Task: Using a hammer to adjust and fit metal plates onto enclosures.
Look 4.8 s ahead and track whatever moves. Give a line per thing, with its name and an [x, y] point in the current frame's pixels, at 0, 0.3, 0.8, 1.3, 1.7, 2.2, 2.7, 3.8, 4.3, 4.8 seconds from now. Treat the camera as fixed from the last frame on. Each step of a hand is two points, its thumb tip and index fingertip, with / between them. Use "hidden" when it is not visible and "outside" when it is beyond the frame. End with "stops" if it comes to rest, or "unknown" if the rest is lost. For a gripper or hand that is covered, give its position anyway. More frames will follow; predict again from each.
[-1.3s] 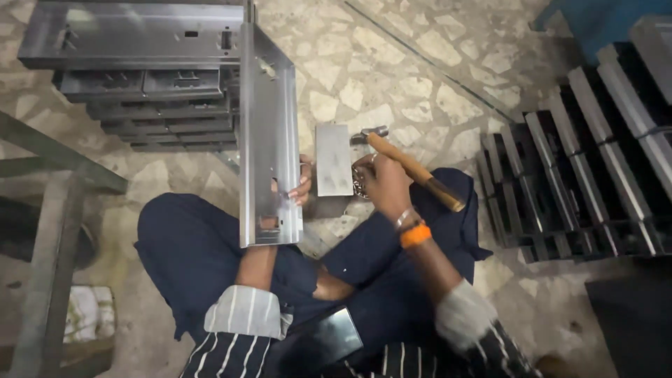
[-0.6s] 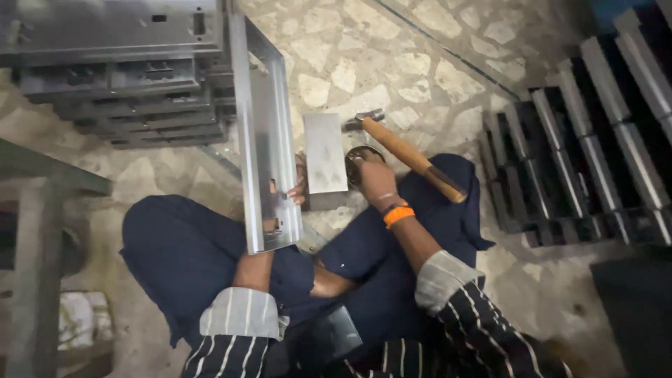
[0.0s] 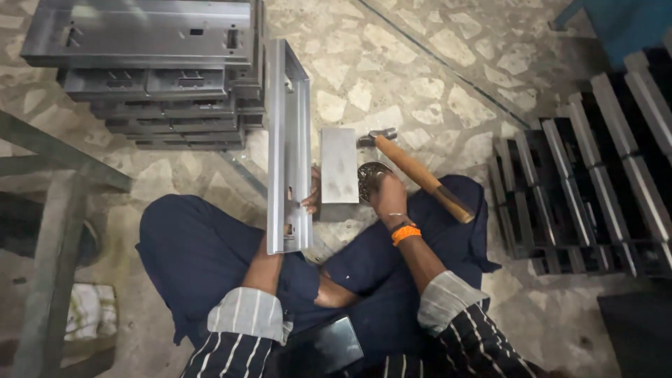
long grey metal enclosure: [289, 149] [290, 147] [293, 147] [284, 143] [292, 143] [294, 141] [303, 128] [336, 134] [339, 139] [339, 139]
left hand: [284, 178]/[313, 177] [286, 175]/[315, 175] [291, 175]/[316, 175] [288, 174]/[314, 173] [293, 172]/[318, 170] [291, 182]/[315, 169] [280, 150]/[304, 155] [325, 141]/[322, 136] stops
right hand: [372, 187]/[373, 181] [367, 177]/[369, 176] [337, 200]/[333, 193] [356, 192]/[353, 184] [351, 199]/[347, 173] [353, 201]/[352, 178] [309, 222]/[320, 202] [363, 198]/[368, 182] [359, 201]/[365, 182] [358, 202]/[365, 182]

